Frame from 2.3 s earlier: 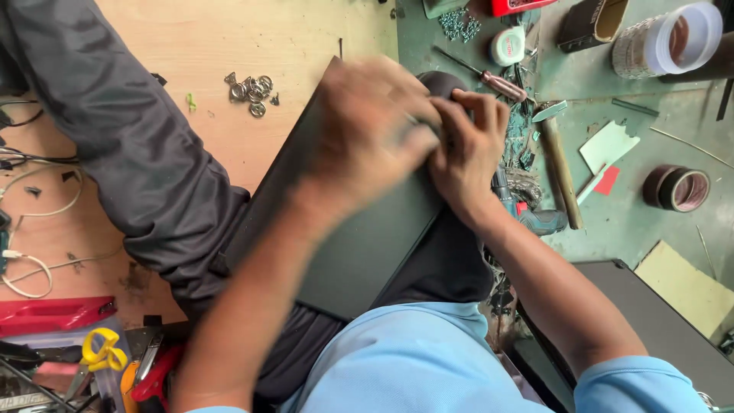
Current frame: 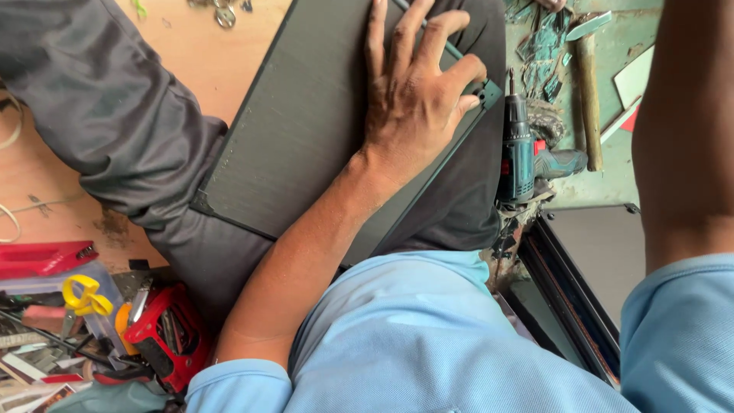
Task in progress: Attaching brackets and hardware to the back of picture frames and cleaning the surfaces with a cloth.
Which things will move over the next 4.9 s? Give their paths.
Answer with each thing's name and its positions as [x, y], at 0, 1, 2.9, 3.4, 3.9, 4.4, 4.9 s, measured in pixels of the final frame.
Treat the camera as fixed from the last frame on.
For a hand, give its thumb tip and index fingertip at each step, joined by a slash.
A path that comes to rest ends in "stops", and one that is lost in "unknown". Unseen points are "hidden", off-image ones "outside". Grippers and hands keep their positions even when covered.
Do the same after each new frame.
dark picture frame: [338, 132] [326, 133] [336, 128] [324, 134] [312, 139] [319, 146] [313, 144]
wooden-handled hammer: [588, 89] [588, 89] [577, 93] [579, 110] [521, 131] [610, 98] [576, 96]
left hand: [478, 98]/[473, 84] [467, 91]/[450, 86] [453, 92]/[438, 34] unknown
right hand: outside [475, 94]/[484, 97] [578, 101]/[590, 69] [591, 128]/[599, 92] [579, 154]/[580, 135] [618, 120]/[617, 92] [516, 177]/[518, 131]

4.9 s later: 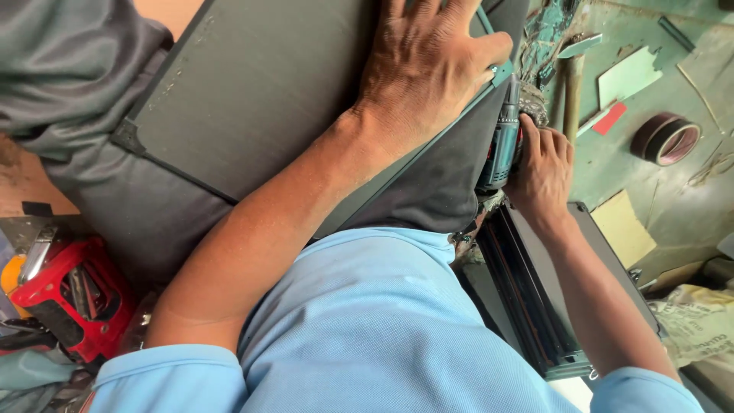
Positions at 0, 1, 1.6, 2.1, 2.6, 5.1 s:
dark picture frame: [315, 86] [335, 78] [361, 67] [355, 76] [361, 73] [372, 54]
teal cordless drill: [502, 147] [630, 156] [647, 162] hidden hidden [563, 171]
small silver screw: [493, 71] [511, 73] [522, 72] [520, 74] hidden hidden
left hand: [478, 54]/[473, 60] [497, 60]/[516, 61] [507, 73]/[527, 52] [508, 74]/[527, 47] [513, 69]/[520, 63] [531, 65]/[576, 3]
right hand: [509, 163]/[525, 115] [590, 193]/[596, 188] [606, 202]/[616, 162] unknown

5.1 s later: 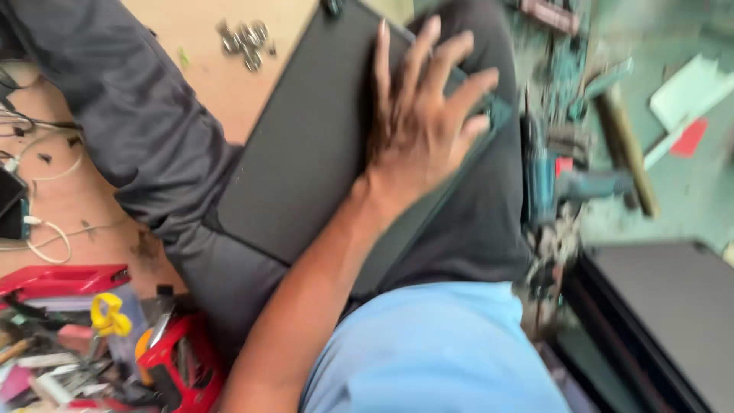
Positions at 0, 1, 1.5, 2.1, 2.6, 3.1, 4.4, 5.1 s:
dark picture frame: [350, 155] [332, 185] [363, 208] [355, 222] [351, 221] [363, 210] [363, 210] [346, 223]
small white and blue tape measure: hidden [533, 15] [533, 15] [533, 15] [559, 5] [443, 243] [556, 242] [401, 274]
left hand: [485, 128]/[494, 78] [128, 234]/[124, 221] [223, 247]/[199, 241] [385, 114]/[356, 55] [377, 108]/[354, 59] [463, 202]/[462, 192] [386, 40]/[364, 52] [462, 171]/[395, 91]
right hand: [713, 104]/[719, 63] [537, 147]/[481, 129] [464, 157]/[477, 132] [544, 38]/[559, 29] [547, 16]/outside [458, 227]/[488, 175] [532, 215]/[568, 188] [470, 36]/[471, 35]

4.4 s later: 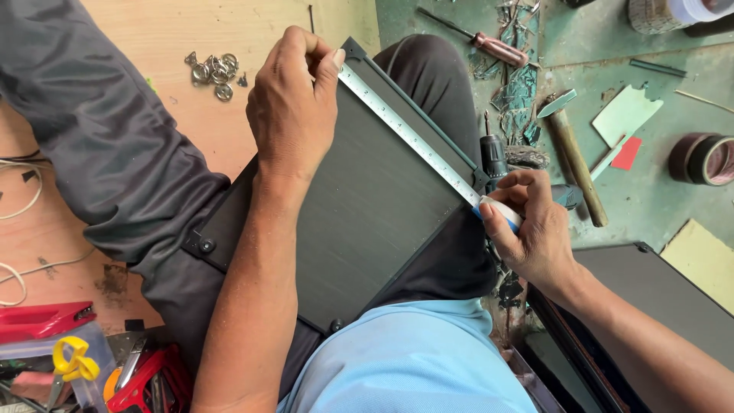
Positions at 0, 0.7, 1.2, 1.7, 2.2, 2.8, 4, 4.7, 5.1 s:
dark picture frame: [338, 195] [314, 224] [295, 208] [322, 216] [327, 219] [318, 200] [315, 202] stops
small white and blue tape measure: [498, 215] [363, 252] [300, 221] [384, 222] [420, 225] [397, 191] [409, 193] [411, 202] [414, 203]
long thin nail: [311, 18] [311, 18] [325, 57] [330, 65] [362, 87] [415, 125] [425, 131] [407, 137] [405, 138]
left hand: [341, 52]/[322, 63] [418, 170]/[352, 97] [397, 162]/[343, 94] [421, 163]/[354, 95] [424, 168]/[356, 96] [427, 161]/[357, 90] [421, 162]/[347, 88] stops
right hand: [484, 208]/[512, 182] [415, 48]/[416, 47] [325, 59]/[318, 48] [333, 60]/[331, 43] [333, 20]/[332, 12] [424, 131]/[429, 129] [435, 131]/[442, 137] [416, 137]/[423, 141] [412, 141]/[418, 143]

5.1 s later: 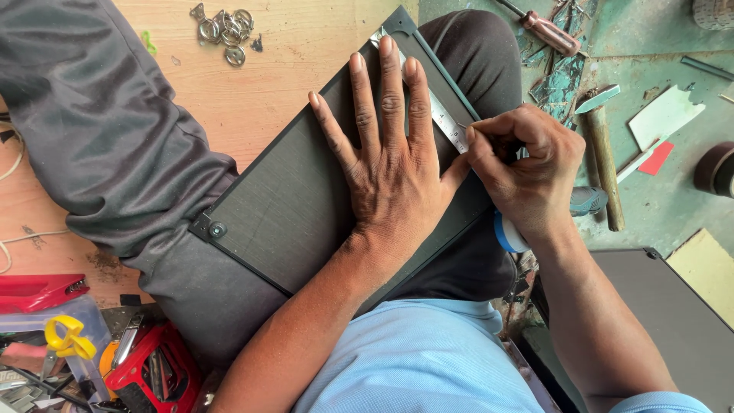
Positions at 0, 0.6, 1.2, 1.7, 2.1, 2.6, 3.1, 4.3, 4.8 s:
dark picture frame: [350, 193] [350, 190] [351, 191] [351, 191] [353, 192] [354, 193] [358, 208] [358, 186] [358, 186]
left hand: [481, 153]/[408, 63] [484, 152]/[408, 61] [472, 156]/[410, 62] [482, 150]/[408, 62] [472, 158]/[410, 63] [479, 154]/[409, 63] [477, 162]/[455, 84] [197, 23]/outside outside
right hand: [470, 130]/[477, 134] [476, 120]/[489, 129] [468, 134]/[479, 138] [480, 118]/[491, 130] [472, 131]/[481, 131] [482, 119]/[487, 126] [494, 213]/[500, 211] outside outside

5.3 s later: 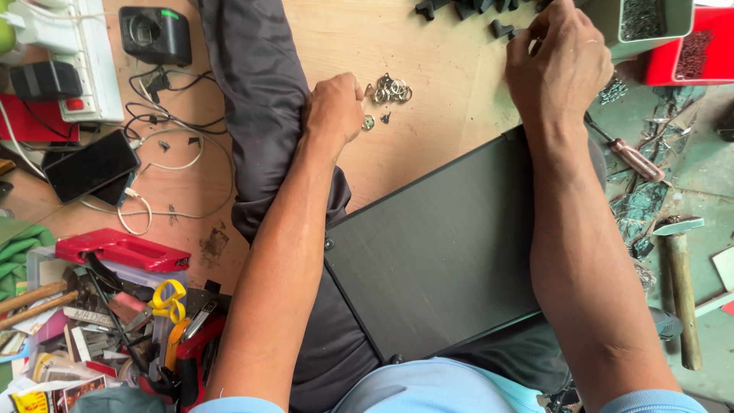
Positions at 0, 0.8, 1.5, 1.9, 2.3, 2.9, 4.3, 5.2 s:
metal ring hanger: [368, 92] hidden hidden [368, 80] [374, 80] [372, 83] [372, 77] hidden
left hand: [360, 103]/[358, 95] [370, 98]/[362, 98] [348, 108]/[347, 104] [365, 77]/[366, 81] [367, 71]/[370, 73] [368, 76]/[371, 78] [365, 72]/[371, 75] [390, 117]/[368, 98]
right hand: [539, 37]/[545, 33] [535, 40]/[536, 28] [535, 39]/[534, 31] [529, 41]/[527, 32] [532, 20]/[525, 41] [519, 24]/[511, 25] [522, 31]/[506, 31] [517, 31]/[511, 36]

